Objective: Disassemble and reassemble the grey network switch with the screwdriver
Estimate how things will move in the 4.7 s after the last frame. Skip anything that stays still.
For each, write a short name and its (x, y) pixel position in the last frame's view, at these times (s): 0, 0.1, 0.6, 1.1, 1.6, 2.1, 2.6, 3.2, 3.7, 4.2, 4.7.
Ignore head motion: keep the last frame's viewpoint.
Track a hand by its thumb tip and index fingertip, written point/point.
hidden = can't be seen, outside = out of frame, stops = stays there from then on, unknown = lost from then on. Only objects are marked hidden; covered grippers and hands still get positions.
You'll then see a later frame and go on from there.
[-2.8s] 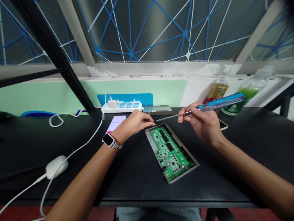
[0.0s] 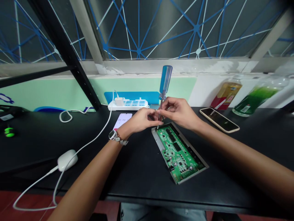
blue-handled screwdriver: (163, 97) (163, 97) (164, 98) (163, 97) (165, 98) (160, 98) (159, 96) (159, 96) (160, 97) (162, 97) (234, 144)
grey switch chassis with circuit board: (179, 152) (179, 152) (179, 152) (179, 152) (179, 152) (179, 152) (179, 152) (179, 152) (170, 151) (169, 153) (168, 157)
left hand: (163, 123)/(162, 122) (163, 123)/(163, 122) (163, 123)/(163, 122) (163, 123)/(164, 122) (164, 122)/(164, 121) (165, 123)/(165, 122) (164, 121)/(165, 123) (163, 121)/(166, 121) (161, 120)/(165, 120) (165, 123)/(166, 117) (170, 146)/(183, 138)
right hand: (158, 112)/(161, 111) (157, 113)/(160, 111) (158, 112)/(161, 113) (158, 112)/(161, 112) (158, 111)/(159, 108) (159, 111)/(160, 111) (157, 97)/(155, 93) unknown

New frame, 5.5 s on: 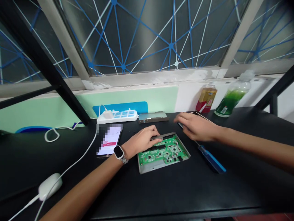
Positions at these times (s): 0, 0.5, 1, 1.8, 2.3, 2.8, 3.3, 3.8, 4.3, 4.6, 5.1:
blue-handled screwdriver: (202, 149) (202, 149) (202, 149) (202, 149) (202, 149) (202, 149) (202, 149) (202, 149) (207, 147) (212, 146) (201, 147)
grey switch chassis with circuit board: (163, 152) (149, 154) (148, 129) (154, 140) (151, 141) (156, 129) (160, 136) stops
grey metal switch cover: (153, 117) (149, 118) (187, 84) (168, 134) (165, 136) (155, 132) hidden hidden hidden hidden hidden
small dark screw: hidden hidden hidden hidden hidden hidden hidden (142, 128) (148, 129) (153, 130) (152, 129)
left hand: (163, 141)/(161, 140) (150, 137)/(146, 135) (142, 119)/(143, 114) (152, 126)/(152, 125) (155, 127)/(154, 126) (132, 115)/(134, 116) (135, 133)/(134, 134) (141, 127)/(140, 127) (146, 123)/(145, 126) (152, 130)/(150, 128) (151, 127)/(154, 128)
right hand: (185, 129)/(174, 125) (156, 125)/(153, 120) (191, 85)/(188, 82) (175, 127)/(168, 121) (172, 131)/(166, 123) (171, 140)/(158, 126) (167, 144)/(152, 138) (196, 139)/(185, 129) unknown

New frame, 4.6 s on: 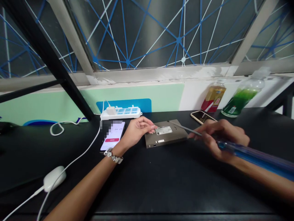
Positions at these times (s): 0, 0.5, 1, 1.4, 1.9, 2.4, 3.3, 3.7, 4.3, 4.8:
blue-handled screwdriver: (223, 145) (206, 145) (207, 147) (219, 130) (203, 104) (198, 103) (199, 102) (199, 104) (205, 103) (219, 102)
small dark screw: (157, 127) (156, 126) (158, 127) (163, 131) (180, 135) (179, 136) (182, 132) (181, 132) (179, 136) (177, 131)
left hand: (156, 127)/(153, 125) (155, 124)/(158, 125) (156, 125)/(159, 127) (162, 128)/(165, 127) (162, 132)/(163, 135) (162, 133)/(164, 136) (185, 133)/(183, 134) (186, 135)/(181, 135) (179, 138)/(181, 135) (178, 136)/(177, 135)
right hand: (200, 134)/(206, 137) (192, 135)/(183, 137) (188, 136)/(181, 139) (192, 127)/(189, 133) (185, 111)/(189, 124) (182, 112)/(188, 125) (180, 113)/(188, 121) (185, 120)/(184, 121) (189, 116)/(183, 117) (196, 110)/(190, 112)

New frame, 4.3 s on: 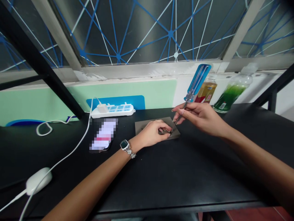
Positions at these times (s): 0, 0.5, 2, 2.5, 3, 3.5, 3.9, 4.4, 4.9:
blue-handled screwdriver: (189, 98) (202, 96) (210, 99) (209, 98) (206, 96) (174, 93) (173, 95) (172, 95) (170, 95)
grey switch chassis with circuit board: (158, 129) (158, 129) (158, 129) (158, 129) (156, 128) (151, 126) stops
small dark screw: (170, 133) (168, 128) (165, 125) (169, 128) (172, 131) (163, 128) stops
left hand: (170, 135)/(173, 132) (169, 133)/(168, 132) (169, 128)/(167, 129) (171, 130)/(171, 132) (164, 141)/(165, 124) (161, 136)/(160, 121) unknown
right hand: (179, 113)/(173, 114) (185, 107)/(179, 108) (188, 107)/(182, 108) (185, 111)/(181, 114) (188, 106)/(183, 116) (165, 105)/(167, 115) (164, 105)/(166, 115) (163, 108)/(165, 115) (163, 116)/(164, 112)

